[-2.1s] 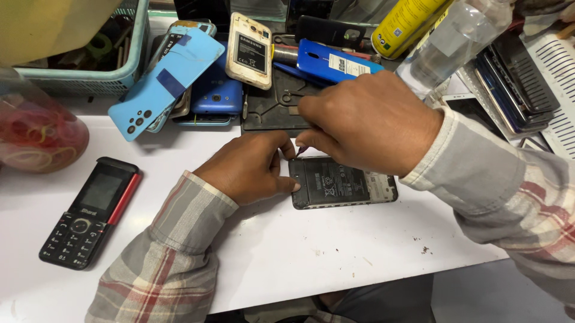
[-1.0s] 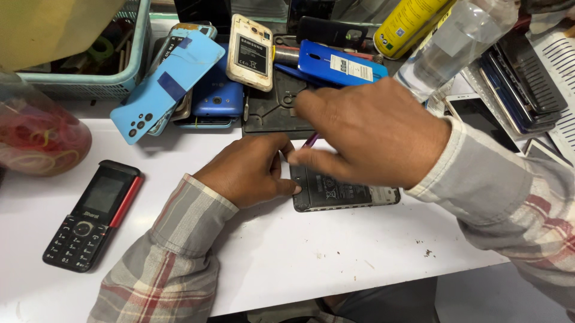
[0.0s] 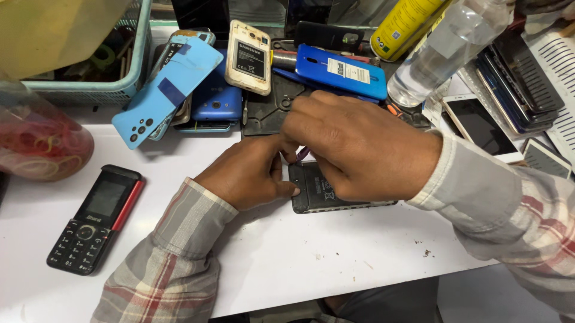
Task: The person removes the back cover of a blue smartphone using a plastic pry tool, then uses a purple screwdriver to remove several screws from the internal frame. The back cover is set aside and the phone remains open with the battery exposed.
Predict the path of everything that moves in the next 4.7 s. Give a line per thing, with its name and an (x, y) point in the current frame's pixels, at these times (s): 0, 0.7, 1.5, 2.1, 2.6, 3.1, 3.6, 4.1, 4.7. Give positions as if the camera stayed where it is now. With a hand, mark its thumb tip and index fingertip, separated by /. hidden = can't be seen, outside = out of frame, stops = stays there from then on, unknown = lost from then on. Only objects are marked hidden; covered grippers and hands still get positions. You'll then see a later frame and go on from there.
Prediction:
purple screwdriver: (304, 153) (307, 154) (374, 124) (401, 157) (306, 159) (297, 166) (410, 117) (458, 103) (383, 152)
left hand: (293, 195)/(288, 167) (295, 196)/(287, 168) (292, 164)/(290, 162) (291, 155)/(290, 147) (286, 181)/(288, 140) (288, 182)/(288, 142) (293, 179)/(289, 135) (296, 179)/(292, 134) (290, 178)/(294, 132)
right hand: (317, 157)/(293, 138) (310, 147)/(305, 126) (382, 107)/(388, 115) (413, 93)/(397, 120) (302, 168)/(300, 158) (299, 173)/(307, 150) (393, 126)/(392, 119) (434, 97)/(424, 104) (384, 151)/(372, 151)

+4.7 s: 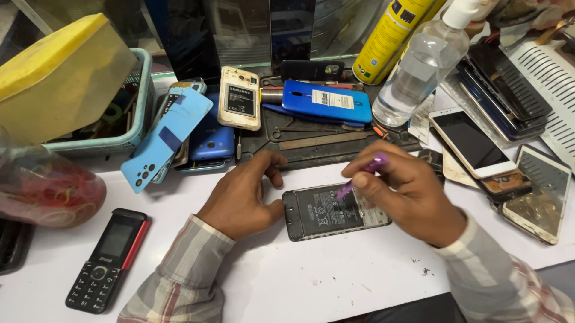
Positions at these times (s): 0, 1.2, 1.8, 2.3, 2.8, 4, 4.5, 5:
opened smartphone with exposed battery: (337, 211) (326, 207) (318, 207) (320, 208) (325, 213) (325, 213) (327, 213) (329, 205)
purple screwdriver: (359, 179) (392, 149) (376, 159) (344, 142) (357, 140) (359, 145) (362, 148) (363, 141)
small black plastic frame cover: (292, 216) (292, 216) (292, 216) (274, 209) (280, 223) (280, 223) (281, 223) (286, 213)
left hand: (278, 208)/(280, 164) (303, 235)/(296, 170) (259, 176)/(264, 163) (283, 228)/(272, 195) (271, 193)/(267, 174) (250, 202)/(264, 174) (285, 250)/(272, 199) (287, 239)/(281, 184)
right hand: (360, 178)/(351, 178) (386, 131)/(396, 139) (372, 146)/(380, 130) (338, 138)/(345, 119) (353, 132)/(365, 122) (352, 125)/(351, 121) (356, 124)/(352, 124) (353, 123)/(349, 116)

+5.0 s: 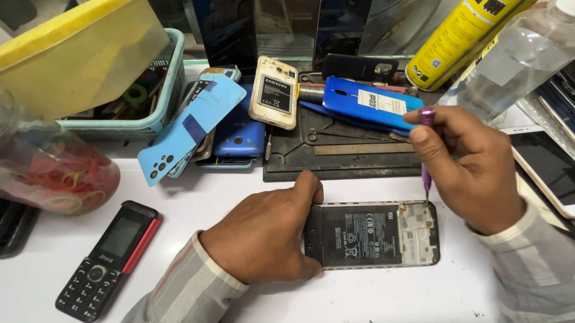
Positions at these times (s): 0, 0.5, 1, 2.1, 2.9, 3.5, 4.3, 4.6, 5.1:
purple screwdriver: (427, 158) (406, 126) (392, 139) (383, 147) (384, 200) (390, 143) (451, 140) (440, 140) (436, 155)
small black plastic frame cover: (314, 237) (313, 237) (301, 192) (318, 189) (342, 196) (273, 207) hidden hidden hidden
left hand: (314, 274)/(313, 201) (312, 276)/(309, 207) (325, 205)/(319, 194) (292, 178)/(301, 168) (316, 198)/(320, 172) (297, 191)/(283, 185) (309, 235)/(315, 185) (313, 276)/(327, 201) (297, 232)/(306, 195)
right hand: (416, 134)/(409, 125) (409, 136)/(399, 125) (394, 154)/(389, 140) (384, 160)/(378, 147) (366, 214)/(358, 184) (363, 156)/(362, 146) (461, 117)/(439, 121) (455, 120)/(436, 128) (430, 135)/(423, 152)

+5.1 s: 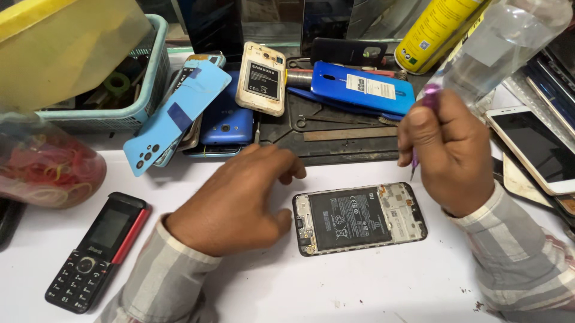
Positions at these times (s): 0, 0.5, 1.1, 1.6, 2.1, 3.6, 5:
opened smartphone with exposed battery: (359, 219) (354, 218) (352, 218) (356, 226) (362, 226) (367, 221) (228, 114)
purple screwdriver: (421, 135) (349, 180) (350, 188) (343, 187) (343, 170) (351, 166) (351, 166)
blue cleaning brush: (342, 107) (342, 107) (342, 107) (342, 107) (342, 107) (376, 48) (371, 153)
left hand: (287, 215)/(296, 178) (275, 167)/(278, 147) (279, 177)/(280, 154) (286, 189)/(285, 162) (291, 189)/(290, 161) (337, 259)/(326, 197) (241, 150)/(272, 96)
right hand: (414, 115)/(409, 132) (352, 265)/(329, 167) (345, 254)/(327, 169) (337, 219)/(339, 175) (345, 196)/(346, 168) (418, 100)/(423, 93) (377, 170)/(354, 149)

